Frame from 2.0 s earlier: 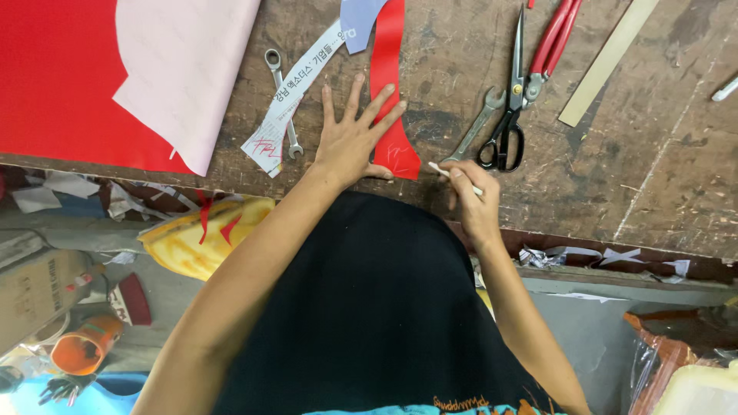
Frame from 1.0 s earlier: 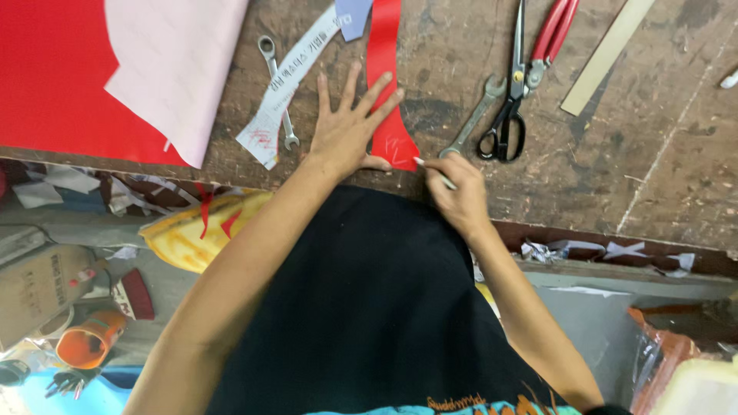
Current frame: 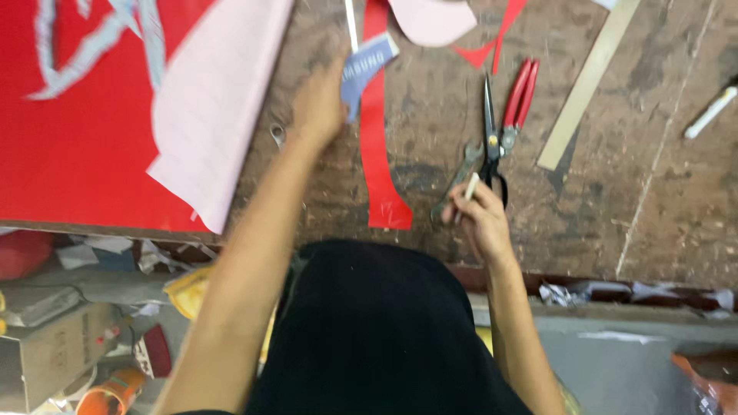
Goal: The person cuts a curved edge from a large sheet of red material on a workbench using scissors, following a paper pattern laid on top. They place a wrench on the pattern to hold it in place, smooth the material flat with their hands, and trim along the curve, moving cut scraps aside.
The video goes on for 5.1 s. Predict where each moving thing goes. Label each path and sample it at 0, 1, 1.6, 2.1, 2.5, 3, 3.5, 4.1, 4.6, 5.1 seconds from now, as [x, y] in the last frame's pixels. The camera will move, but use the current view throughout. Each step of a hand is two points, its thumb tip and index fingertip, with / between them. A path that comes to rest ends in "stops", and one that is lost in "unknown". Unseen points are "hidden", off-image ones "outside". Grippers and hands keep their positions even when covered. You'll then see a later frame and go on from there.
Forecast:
white marking pencil: [470, 188] [368, 182] [545, 111] [459, 134] [552, 67] outside outside [591, 21] [409, 158] [436, 178]
curved red strip with pink backing: [372, 121] [372, 121] [372, 121] [372, 121] [372, 121] [372, 121] [372, 121] [372, 121] [372, 121] [389, 75]
paper pattern with blue end: [360, 67] [356, 188] [445, 152] [431, 135] [466, 45] outside outside outside stops
left hand: [339, 105]/[345, 44] [330, 195]/[303, 148] [421, 200]/[422, 150] [446, 127]/[446, 74] [481, 40]/[481, 5] outside outside [473, 26]/[481, 7] [381, 178]/[374, 129] [384, 83]/[393, 59]
right hand: [459, 201]/[454, 197] [341, 193]/[348, 194] [508, 111]/[513, 102] [442, 140]/[436, 140] outside outside outside [585, 14]/[592, 9] [402, 163]/[406, 138] [428, 177]/[432, 167]

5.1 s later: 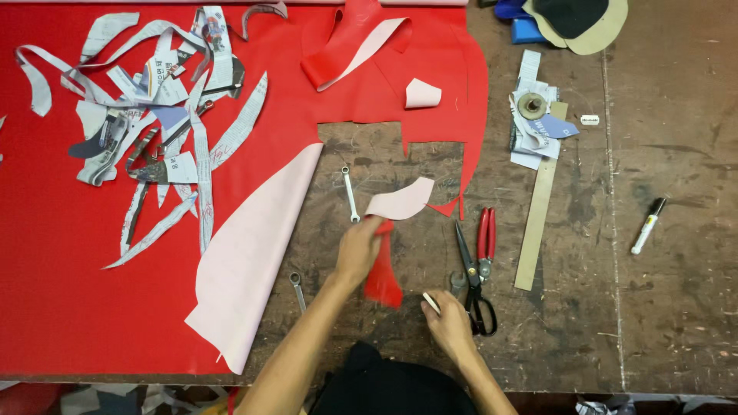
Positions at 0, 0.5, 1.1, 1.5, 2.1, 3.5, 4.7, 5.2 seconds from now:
white marking pencil: [431, 303] [430, 295] [358, 203] [355, 252] [394, 250] [283, 289] [218, 302] [292, 327]
curved red strip with pink backing: [381, 231] hidden hidden hidden hidden [332, 64] hidden hidden
short silver wrench: [351, 194] [351, 194] [347, 188] [358, 231] [403, 223] [444, 223] stops
long silver ratchet wrench: [300, 297] [300, 297] [300, 297] [300, 297] [393, 235] [413, 241] stops
large red sheet with pink backing: [161, 219] [161, 219] [142, 294] [149, 291] [169, 274] [155, 235] stops
long curved newspaper pattern with dark tip: [101, 144] [101, 144] [101, 144] [101, 144] [101, 144] [101, 144] [127, 256] [220, 267]
right hand: [424, 303]/[427, 293] [420, 297]/[423, 286] [350, 208]/[364, 189] [351, 260]/[354, 241] [391, 255]/[402, 240] [286, 283]/[283, 265] [189, 318]/[206, 290] [269, 334]/[276, 325]

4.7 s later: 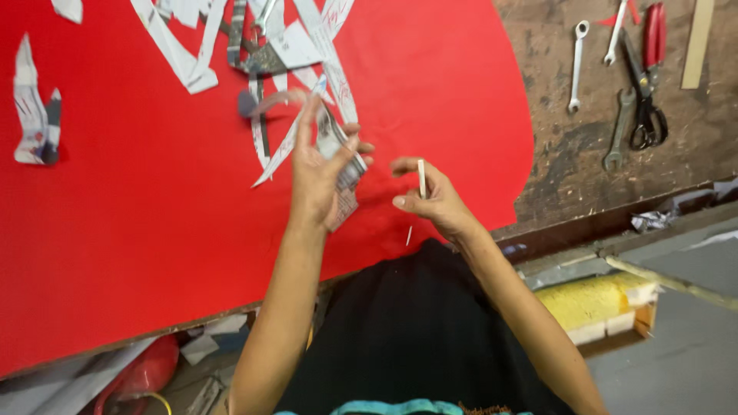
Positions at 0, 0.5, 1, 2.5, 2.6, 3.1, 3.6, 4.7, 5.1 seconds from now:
white marking pencil: [422, 178] [488, 186] [503, 179] [508, 183] hidden hidden hidden hidden [500, 165]
long curved newspaper pattern with dark tip: [334, 144] [421, 137] [488, 98] [498, 114] [498, 122] [489, 91] [486, 88] stops
left hand: [356, 146]/[317, 97] [370, 77]/[349, 32] outside/[439, 4] [489, 139]/[482, 88] [487, 151]/[483, 99] [484, 108]/[474, 55] [477, 84]/[454, 32] [479, 73]/[451, 16] [471, 70]/[445, 26]
right hand: [399, 201]/[396, 172] [468, 199]/[464, 192] [484, 178]/[488, 181] [501, 197]/[502, 169] [496, 200]/[498, 169] [490, 206]/[494, 174] [489, 211]/[493, 178] [485, 177]/[490, 145] [492, 171]/[498, 143]

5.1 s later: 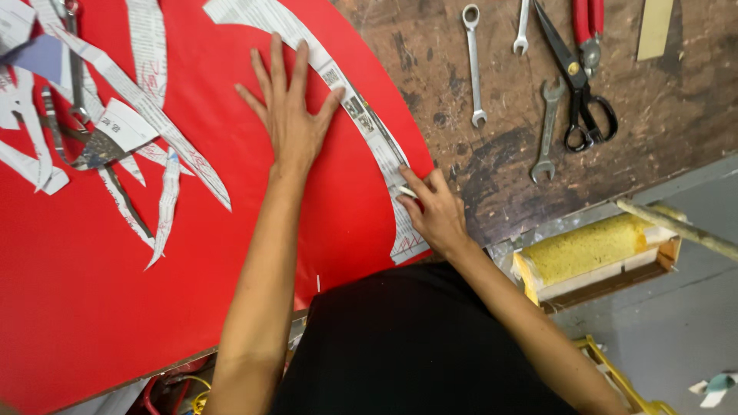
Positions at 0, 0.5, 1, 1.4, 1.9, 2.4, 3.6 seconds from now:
white marking pencil: [407, 193] [427, 194] [449, 148] [457, 145] [327, 158] [246, 111] [306, 261]
long curved newspaper pattern with dark tip: [360, 115] [367, 111] [369, 102] [331, 119] [79, 237] [28, 203] [28, 203]
wide curved newspaper pattern: hidden hidden hidden hidden hidden outside [262, 233]
left hand: [348, 89]/[302, 40] [389, 150]/[353, 89] [409, 165]/[392, 123] [321, 134]/[324, 120] [23, 228]/[22, 231] outside [250, 222]/[204, 172]
right hand: [400, 200]/[402, 167] [425, 197]/[422, 175] [445, 146]/[446, 129] [451, 143]/[452, 133] [322, 162]/[329, 161] [238, 110]/[251, 109] [284, 264]/[286, 263]

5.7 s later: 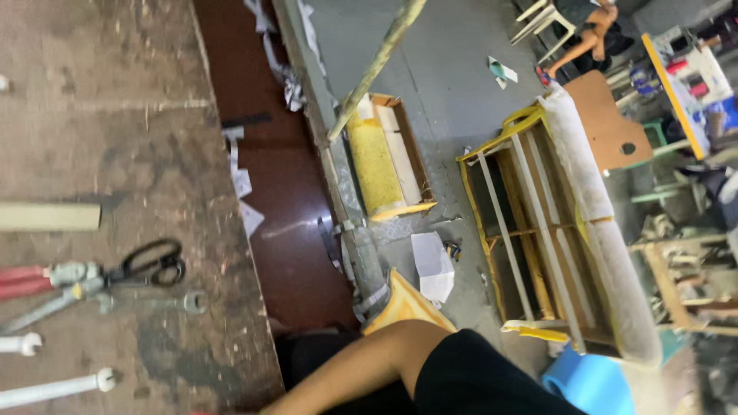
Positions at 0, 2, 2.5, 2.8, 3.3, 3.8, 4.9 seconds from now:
right hand: outside outside outside [216, 412]/[181, 413] outside [213, 390]/[189, 387] [156, 408]/[137, 408]

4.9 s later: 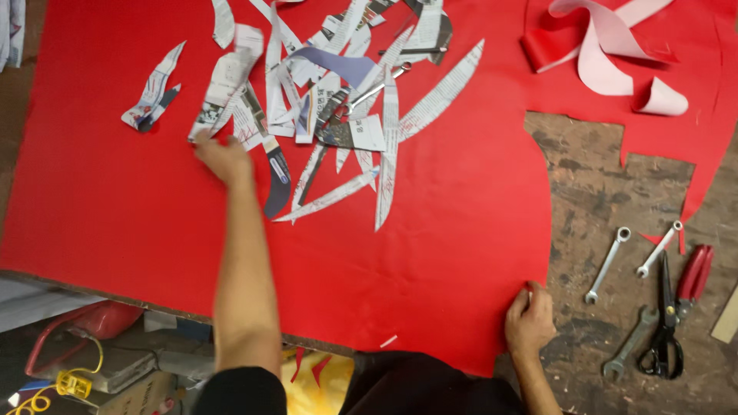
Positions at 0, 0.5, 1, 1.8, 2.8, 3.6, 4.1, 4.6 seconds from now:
white marking pencil: hidden hidden hidden hidden hidden [501, 366] [487, 355] [493, 350]
wide curved newspaper pattern: [227, 83] [225, 99] stops
narrow curved newspaper pattern: [274, 63] [277, 53] [270, 56] [459, 263] [498, 303] [522, 275] [528, 283] [520, 279]
left hand: [229, 122]/[196, 111] [279, 91]/[258, 75] [274, 82]/[273, 72] [422, 299]/[435, 292] [490, 317]/[495, 292] [512, 187]/[517, 153] [524, 251]/[549, 241] [515, 247]/[534, 228]
right hand: [525, 290]/[531, 280] [528, 293]/[533, 283] [526, 292]/[530, 284] [445, 304]/[439, 284] [561, 289]/[568, 262] [478, 355]/[493, 332] [472, 345]/[493, 332] [481, 343]/[506, 327]

